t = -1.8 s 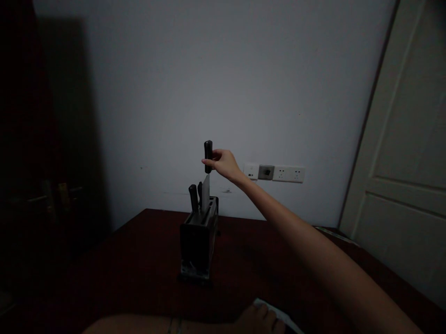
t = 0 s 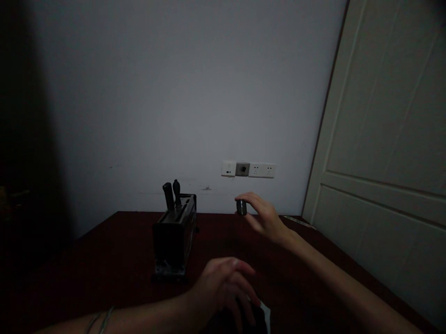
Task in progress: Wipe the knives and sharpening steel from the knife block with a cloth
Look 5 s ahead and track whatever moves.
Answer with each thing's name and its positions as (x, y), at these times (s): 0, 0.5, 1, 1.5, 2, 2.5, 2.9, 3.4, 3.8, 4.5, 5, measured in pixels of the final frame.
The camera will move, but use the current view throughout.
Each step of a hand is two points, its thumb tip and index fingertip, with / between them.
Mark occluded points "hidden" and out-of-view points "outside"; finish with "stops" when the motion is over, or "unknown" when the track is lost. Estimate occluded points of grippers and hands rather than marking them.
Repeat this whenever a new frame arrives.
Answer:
cleaver with black handle: (242, 215) (242, 224) (242, 230) (233, 234) (240, 243) (240, 236) (241, 241) (247, 240) (249, 242) (257, 248) (251, 256)
black and white cloth: (252, 318) (252, 318) (252, 318) (252, 318) (252, 318) (252, 318) (252, 318) (252, 318) (249, 292) (232, 242) (249, 225)
left hand: (237, 258)/(253, 276) (231, 242)/(250, 264) (245, 255)/(252, 272) (243, 264)/(245, 274) (252, 276)/(254, 289) (258, 286)/(260, 297) (261, 287)/(260, 302) outside (257, 333)/(266, 329) (225, 240)/(225, 242) (246, 228)/(250, 224)
right hand: (244, 213)/(236, 203) (248, 243)/(235, 234) (251, 253)/(236, 243) (254, 232)/(250, 237) (243, 235)/(233, 253) (240, 237)/(236, 256) (241, 238)/(241, 257) (253, 239)/(253, 256) (263, 248)/(263, 265) (268, 254)/(269, 268) (261, 258)/(261, 274)

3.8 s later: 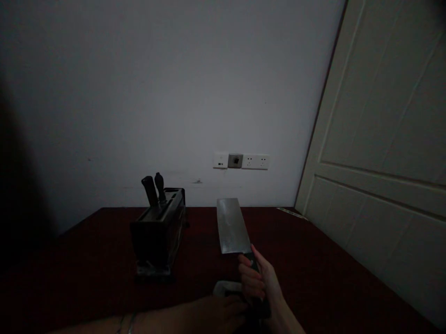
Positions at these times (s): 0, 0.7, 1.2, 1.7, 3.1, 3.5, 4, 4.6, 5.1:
cleaver with black handle: (237, 239) (246, 245) (239, 254) (243, 255) (238, 257) (237, 262) (239, 254) (238, 257) (235, 266)
black and white cloth: (233, 297) (220, 239) (238, 221) (247, 240) (234, 223) (232, 231) (244, 269) (243, 259) (234, 236)
left hand: outside/(253, 330) (213, 237)/(213, 238) (236, 223)/(240, 219) (241, 249)/(252, 241) (239, 236)/(238, 219) (241, 246)/(237, 224) (255, 280)/(252, 250) (255, 267)/(251, 240) (246, 241)/(240, 223)
right hand: (251, 246)/(251, 265) (258, 251)/(257, 266) (249, 256)/(249, 273) (252, 257)/(251, 272) (248, 261)/(249, 278) (245, 263)/(248, 281) (250, 264)/(254, 279) (249, 268)/(253, 280) (243, 270)/(248, 285)

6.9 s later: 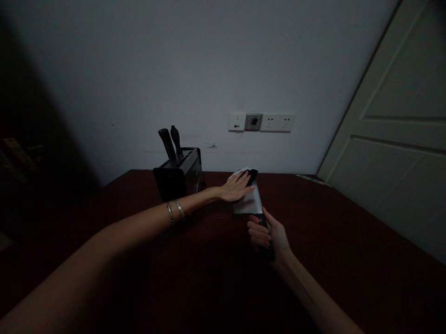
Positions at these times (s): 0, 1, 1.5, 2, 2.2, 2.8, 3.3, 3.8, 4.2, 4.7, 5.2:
cleaver with black handle: (250, 206) (253, 204) (251, 203) (252, 191) (252, 188) (253, 201) (254, 198) (251, 199) (253, 197) stops
black and white cloth: (245, 177) (254, 173) (250, 168) (256, 195) (254, 200) (247, 173) (248, 162) (242, 164) (229, 160) (224, 180) (233, 224)
left hand: (255, 188)/(250, 177) (262, 185)/(258, 173) (259, 180)/(255, 167) (259, 222)/(263, 199) (255, 231)/(261, 206) (251, 189)/(252, 174) (248, 171)/(249, 161) (241, 164)/(246, 162) (226, 157)/(230, 156) (217, 174)/(221, 172) (226, 224)/(235, 218)
right hand: (259, 209)/(260, 222) (262, 206)/(262, 221) (261, 206)/(262, 221) (264, 205)/(263, 219) (266, 206)/(264, 221) (263, 204)/(264, 222) (263, 203)/(265, 221) (260, 204)/(261, 221) (264, 202)/(263, 220) stops

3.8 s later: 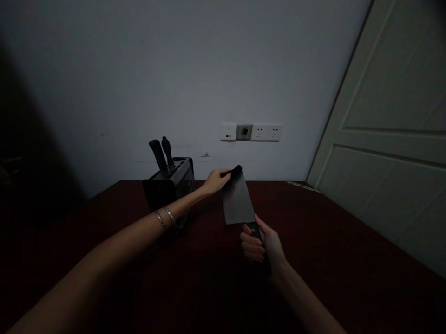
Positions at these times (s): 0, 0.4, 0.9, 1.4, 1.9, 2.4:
black and white cloth: (233, 174) (221, 171) (215, 191) (225, 237) (235, 265) (235, 265)
left hand: (232, 174)/(237, 172) (217, 168)/(221, 166) (208, 185)/(212, 183) (218, 237)/(227, 230) (234, 278)/(244, 275) (230, 260)/(238, 277)
right hand: (251, 215)/(252, 233) (255, 213)/(254, 232) (256, 213)/(254, 230) (256, 211)/(254, 230) (255, 212)/(251, 228) (247, 212)/(241, 226)

